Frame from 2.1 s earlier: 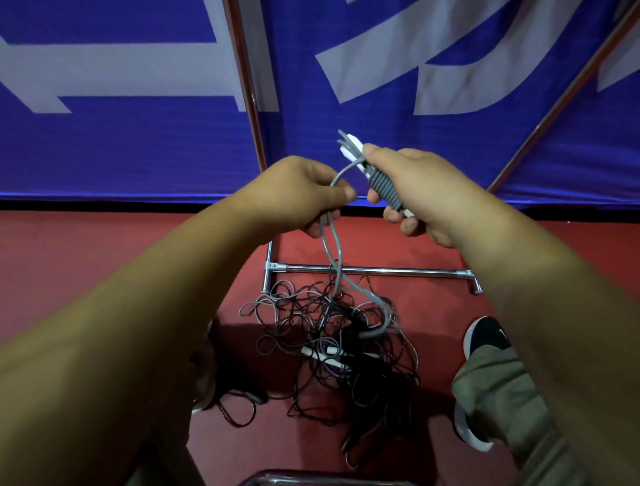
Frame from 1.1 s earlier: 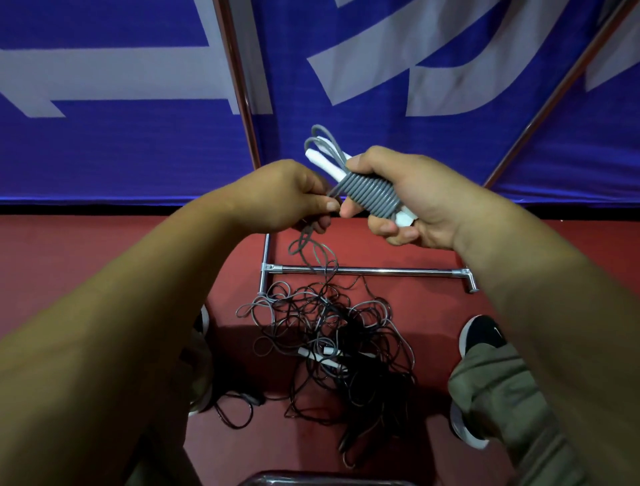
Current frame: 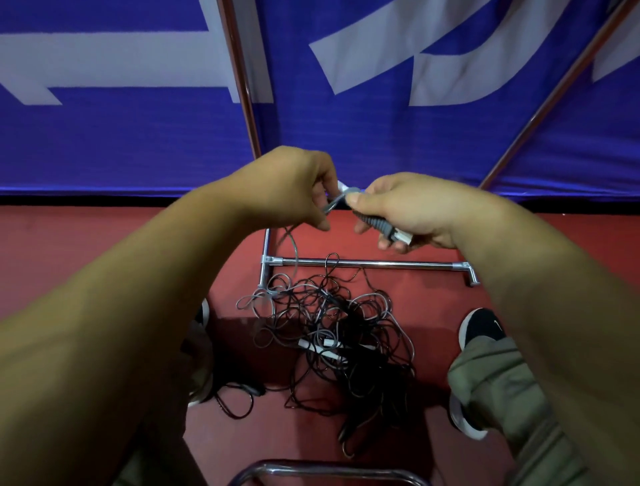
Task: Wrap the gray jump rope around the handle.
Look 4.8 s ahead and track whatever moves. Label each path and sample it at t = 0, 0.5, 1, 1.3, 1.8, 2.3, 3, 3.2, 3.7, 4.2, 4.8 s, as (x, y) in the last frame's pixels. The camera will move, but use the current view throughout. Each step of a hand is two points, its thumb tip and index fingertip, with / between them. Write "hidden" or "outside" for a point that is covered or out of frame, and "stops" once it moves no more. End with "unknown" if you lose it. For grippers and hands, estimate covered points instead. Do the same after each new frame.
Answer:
gray jump rope with white handles: (372, 217) (370, 176) (383, 165) (390, 153) (391, 154) (384, 159) (356, 235) (356, 235) (375, 181) (386, 168) (392, 171)
left hand: (326, 229)/(329, 197) (346, 168)/(345, 196) (351, 201)/(349, 200) (358, 166)/(343, 165) (345, 126)/(357, 160) (342, 169)/(344, 186) (337, 190)/(346, 185) (333, 183)/(340, 178) (340, 168)/(335, 163) (358, 133)/(349, 148) (412, 221)/(384, 146)
right hand: (347, 194)/(358, 212) (367, 136)/(364, 170) (371, 130)/(373, 157) (386, 119)/(378, 145) (384, 115)/(375, 148) (370, 128)/(363, 149) (326, 218)/(304, 242) (325, 213)/(320, 242) (363, 136)/(354, 172) (379, 135)/(364, 156) (387, 138)/(364, 152)

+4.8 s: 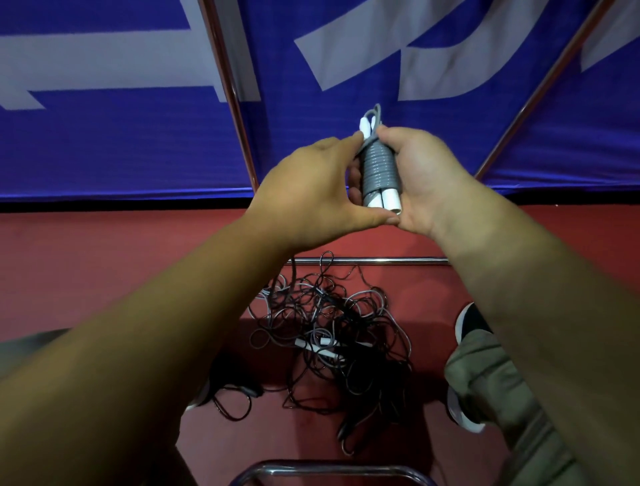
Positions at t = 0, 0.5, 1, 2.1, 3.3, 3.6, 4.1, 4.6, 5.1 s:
gray jump rope with white handles: (379, 167) (380, 175) (380, 176) (377, 164) (376, 227) (380, 238) (372, 196) (380, 185) (373, 187)
left hand: (400, 217)/(370, 142) (391, 208)/(369, 149) (376, 212)/(363, 153) (343, 168)/(363, 169) (329, 188)/(338, 181) (325, 191)/(349, 190) (334, 162)/(327, 185) (330, 188)/(349, 180) (321, 185)/(326, 186)
right hand: (374, 134)/(351, 149) (372, 148)/(356, 166) (379, 148)/(361, 165) (361, 124)/(358, 142) (341, 211)/(309, 240) (337, 231)/(337, 245) (351, 138)/(344, 185) (357, 143)/(351, 172) (348, 144)/(341, 174)

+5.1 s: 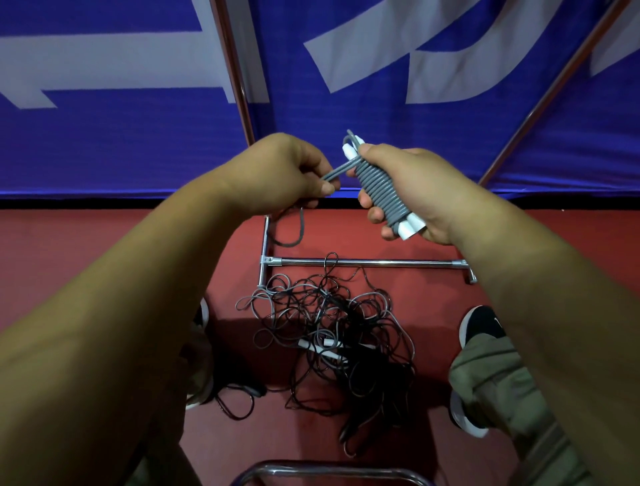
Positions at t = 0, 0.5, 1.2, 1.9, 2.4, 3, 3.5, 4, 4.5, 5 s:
gray jump rope with white handles: (381, 189) (387, 188) (390, 189) (368, 229) (371, 257) (375, 193) (386, 185) (346, 176) (353, 204) (360, 205)
left hand: (330, 187)/(334, 188) (339, 166)/(323, 190) (353, 179)/(348, 205) (327, 208)/(347, 205) (353, 200)/(362, 190) (323, 188)/(324, 168) (342, 163)/(354, 174) (330, 173)/(340, 173) (305, 144)/(337, 156) (320, 160)/(336, 149)
right hand: (357, 147)/(349, 176) (362, 147)/(360, 183) (368, 143)/(367, 174) (325, 199)/(322, 243) (322, 237)/(319, 260) (353, 137)/(351, 169) (382, 124)/(378, 149) (324, 173)/(342, 181) (345, 161)/(340, 169) (354, 157)/(352, 163)

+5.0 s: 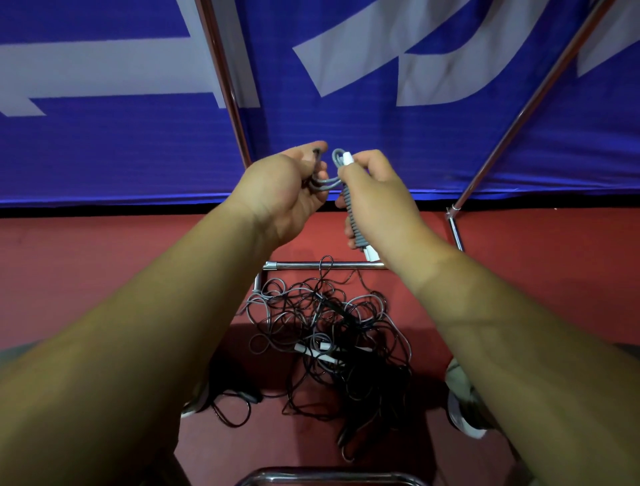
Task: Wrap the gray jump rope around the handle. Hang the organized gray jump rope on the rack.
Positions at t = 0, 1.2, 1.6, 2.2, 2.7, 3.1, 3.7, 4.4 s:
gray jump rope with white handles: (351, 208) (350, 194) (347, 200) (344, 201) (352, 206) (360, 216) (357, 211) (349, 190)
left hand: (310, 165)/(326, 153) (320, 164)/(330, 157) (331, 167)/(337, 167) (325, 180)/(330, 177) (321, 181)/(325, 168) (326, 181)/(332, 172) (326, 168)/(316, 151) (326, 162)/(326, 163)
right hand: (344, 161)/(341, 167) (350, 163)/(333, 148) (346, 171)/(329, 155) (343, 168)/(325, 164) (347, 163)/(326, 160) (345, 167)/(333, 176) (332, 155)/(321, 154) (325, 188)/(333, 190)

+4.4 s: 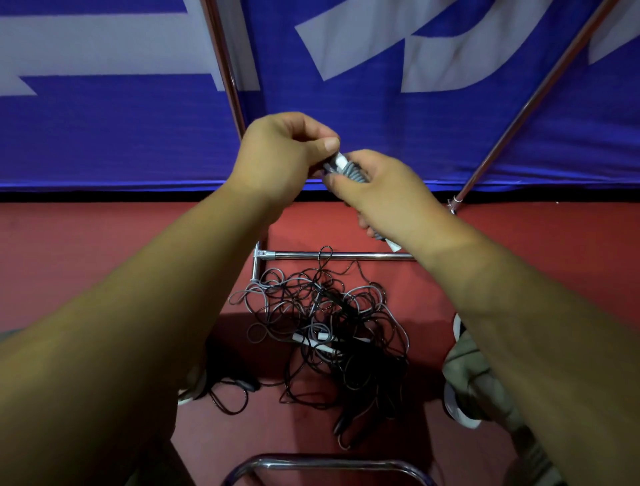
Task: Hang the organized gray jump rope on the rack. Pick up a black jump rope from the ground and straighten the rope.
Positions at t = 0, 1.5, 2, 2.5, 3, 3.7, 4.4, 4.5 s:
gray jump rope with white handles: (352, 176) (335, 184) outside hidden hidden outside outside outside
left hand: (328, 146)/(329, 148) (314, 110)/(319, 118) outside unknown
right hand: (327, 174)/(335, 176) (361, 132)/(358, 132) outside unknown

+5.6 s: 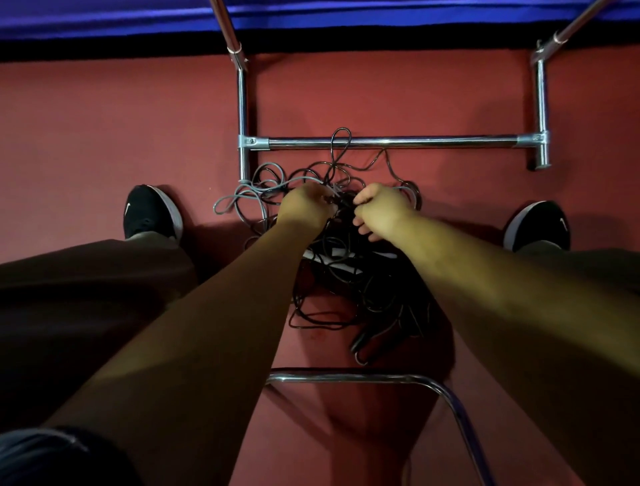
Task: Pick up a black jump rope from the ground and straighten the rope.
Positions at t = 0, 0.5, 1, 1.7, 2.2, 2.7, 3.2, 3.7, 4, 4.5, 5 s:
black jump rope: (345, 208) (360, 159) outside hidden outside outside outside (456, 68) outside outside outside
left hand: (331, 207)/(331, 198) (340, 176)/(340, 180) (372, 154)/(355, 173) unknown
right hand: (363, 212)/(354, 204) (359, 159)/(363, 167) outside outside unknown

